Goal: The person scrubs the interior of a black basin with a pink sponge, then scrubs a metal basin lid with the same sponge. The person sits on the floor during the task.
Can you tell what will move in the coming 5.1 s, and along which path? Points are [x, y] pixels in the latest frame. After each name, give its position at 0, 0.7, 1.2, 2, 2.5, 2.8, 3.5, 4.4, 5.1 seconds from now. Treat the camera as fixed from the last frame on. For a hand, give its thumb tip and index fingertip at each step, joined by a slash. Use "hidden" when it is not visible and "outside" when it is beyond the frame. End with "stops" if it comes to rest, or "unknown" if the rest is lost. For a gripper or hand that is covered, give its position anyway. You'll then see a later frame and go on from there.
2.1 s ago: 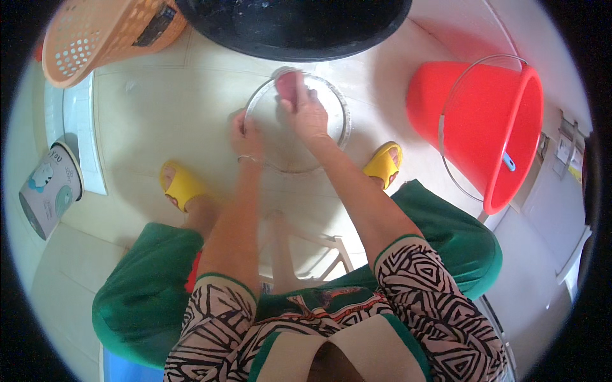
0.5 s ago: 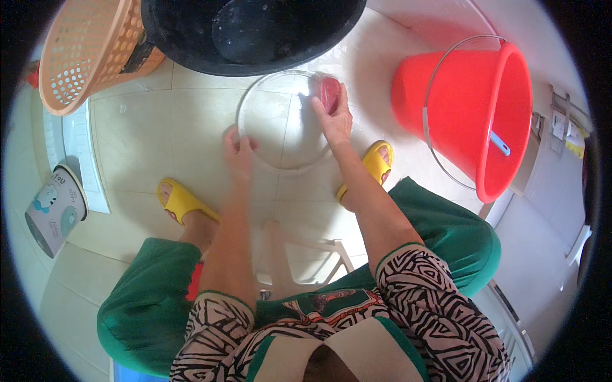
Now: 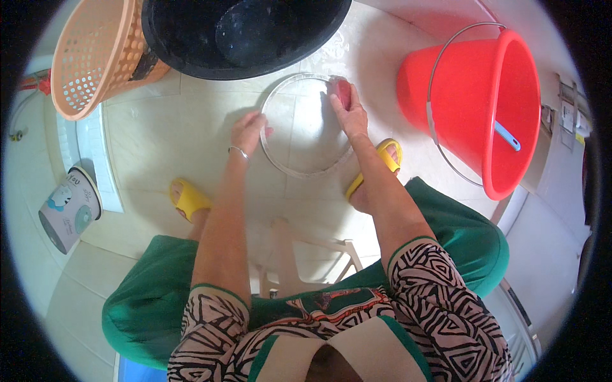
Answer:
thin silver ring lid: [308, 125] [336, 144] [334, 149] [341, 211] stops
pink and red scrubbing sponge: [341, 94] [297, 91] [323, 92] [416, 58] [320, 96] hidden hidden [316, 129] hidden
black basin with grey exterior: [246, 27] [246, 27] [246, 27] [284, 39] [339, 154] [353, 154] [325, 123] [303, 136] [348, 114]
left hand: [260, 111]/[262, 111] [268, 117]/[279, 115] [274, 129]/[283, 130] [200, 61]/[190, 40] [247, 143]/[233, 109] [279, 149]/[274, 111] [236, 125]/[225, 93] [229, 110]/[222, 74] [267, 60]/[276, 30]
right hand: [331, 97]/[352, 84] [282, 103]/[303, 84] [313, 100]/[334, 86] [411, 51]/[414, 42] [320, 108]/[323, 92] [256, 132]/[248, 128] [255, 153]/[248, 140] [308, 147]/[314, 121] [308, 96]/[313, 93]

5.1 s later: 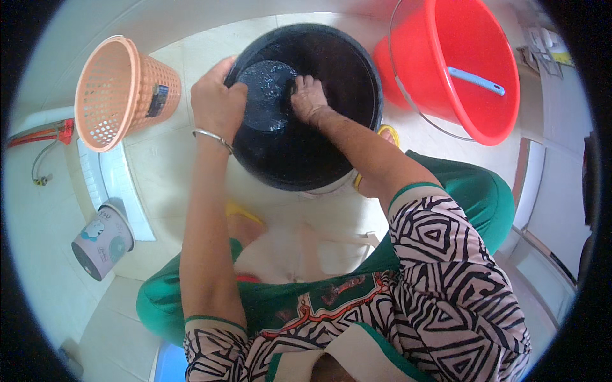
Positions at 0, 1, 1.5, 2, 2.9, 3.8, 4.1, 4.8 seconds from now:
pink and red scrubbing sponge: hidden [266, 124] [292, 84] [304, 93] [322, 107] [284, 87] [236, 86] [257, 159]
black basin with grey exterior: [302, 107] [299, 115] [313, 113] [317, 113] [318, 116] [317, 103] [314, 98] [309, 92]
left hand: [236, 83]/[237, 58] [226, 108]/[224, 88] [236, 109]/[231, 88] [235, 110]/[233, 88] [243, 108]/[236, 87] [220, 95]/[236, 87] [211, 106]/[239, 99] [216, 103]/[233, 93]
right hand: [296, 104]/[301, 100] [274, 123]/[263, 116] [292, 98]/[291, 91] [278, 109]/[277, 104] [310, 128]/[308, 121] [278, 107]/[289, 68] [240, 103]/[241, 62] [273, 177]/[247, 148]

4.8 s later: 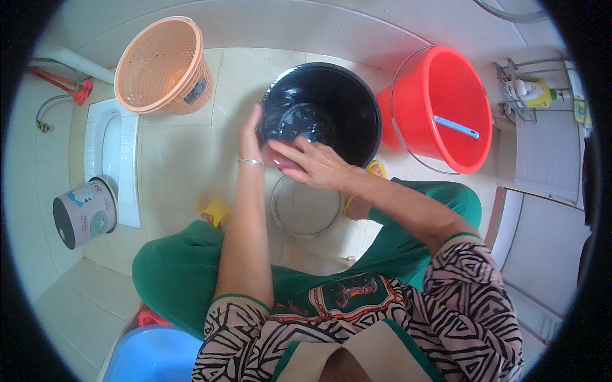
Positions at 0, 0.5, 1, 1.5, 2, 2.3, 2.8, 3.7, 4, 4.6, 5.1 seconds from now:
pink and red scrubbing sponge: [281, 156] [280, 119] [379, 93] [363, 75] [372, 143] [345, 163] [357, 104] [291, 100] [350, 86] [293, 157] [282, 100]
black basin with grey exterior: [319, 122] [325, 124] [325, 121] [324, 121] [326, 119] [326, 118] [331, 125] [336, 118] [337, 115] [323, 122] [315, 117]
left hand: [254, 106]/[266, 104] [248, 104]/[270, 102] [278, 112]/[270, 105] [275, 116]/[265, 106] [276, 117]/[269, 106] [279, 117]/[267, 105] [286, 113]/[273, 99] [275, 110]/[277, 103] [282, 113]/[275, 105] [255, 109]/[264, 104] [247, 113]/[262, 110]
right hand: [290, 174]/[276, 144] [285, 145]/[282, 111] [371, 101]/[385, 85] [356, 92]/[357, 65] [374, 153]/[370, 131] [350, 174]/[346, 152] [354, 95]/[364, 88] [295, 106]/[308, 92] [373, 76]/[355, 77] [294, 165]/[290, 142] [289, 83]/[281, 96]

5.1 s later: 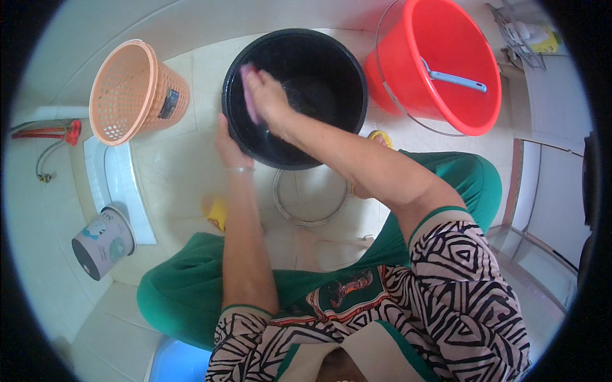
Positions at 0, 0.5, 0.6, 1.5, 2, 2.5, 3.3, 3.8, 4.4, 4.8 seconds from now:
pink and red scrubbing sponge: [251, 93] [272, 147] [263, 95] [295, 143] [271, 171] [271, 181] [263, 173] [260, 167] [299, 162] [298, 178]
black basin with grey exterior: [295, 99] [308, 111] [304, 109] [286, 128] [294, 136] [294, 144] [284, 148] [291, 157] [295, 164] [295, 165]
left hand: [220, 114]/[236, 106] [237, 108]/[238, 105] [235, 110]/[236, 107] [255, 73]/[249, 64] [282, 77]/[281, 65] [282, 85]/[284, 72] [297, 84]/[300, 76] [306, 92]/[310, 84] [315, 101]/[318, 90] [314, 105]/[318, 95]
right hand: [252, 73]/[250, 87] [262, 116]/[265, 131] [268, 76]/[264, 87] [303, 151]/[291, 141] [271, 173]/[269, 171] [265, 181]/[265, 173] [268, 177]/[264, 162] [258, 167]/[260, 161] [302, 173]/[297, 155] [302, 185]/[295, 164]

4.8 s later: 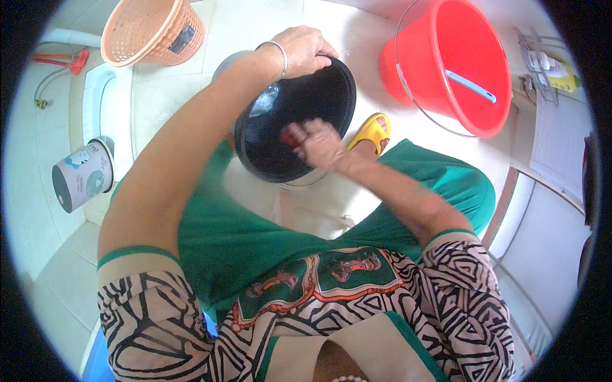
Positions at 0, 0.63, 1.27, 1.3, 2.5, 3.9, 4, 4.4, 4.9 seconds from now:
pink and red scrubbing sponge: [292, 136] [314, 104] [285, 91] [286, 80] [268, 83] [275, 55] [274, 63] [251, 78] [270, 75]
black basin with grey exterior: [293, 116] [295, 110] [289, 97] [289, 96] [287, 93] [282, 91] stops
left hand: [326, 61]/[332, 54] [321, 49]/[326, 43] [308, 37]/[315, 31] [307, 38]/[315, 31] [308, 37]/[310, 33] [306, 32]/[310, 29] [306, 32]/[309, 29] [302, 30]/[303, 24] [299, 26]/[299, 21]
right hand: [294, 144]/[292, 122] [318, 113]/[309, 97] [258, 120]/[258, 112] [267, 111]/[267, 104] [260, 102]/[255, 91] [270, 83]/[262, 67] [274, 98]/[268, 81] [231, 118]/[228, 93] [242, 98]/[257, 103]

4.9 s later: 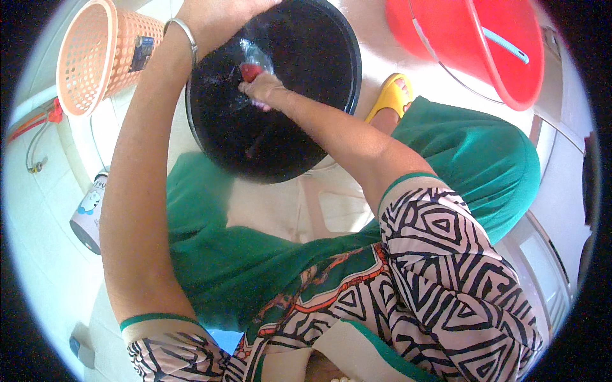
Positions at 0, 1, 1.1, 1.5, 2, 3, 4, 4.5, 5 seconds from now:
pink and red scrubbing sponge: [254, 78] [259, 67] [256, 64] [240, 50] [240, 50] [240, 50] [240, 50] [240, 50] [244, 69]
left hand: outside outside outside outside outside [259, 5]/outside [266, 5]/outside [267, 5]/outside [261, 1]/outside
right hand: [235, 90]/[254, 88] [245, 95]/[249, 84] [241, 98]/[244, 90] [217, 66]/[220, 50] [236, 75]/[250, 56] [268, 90]/[258, 85] [209, 105]/[203, 106] [247, 110]/[247, 108] [226, 72]/[226, 65]

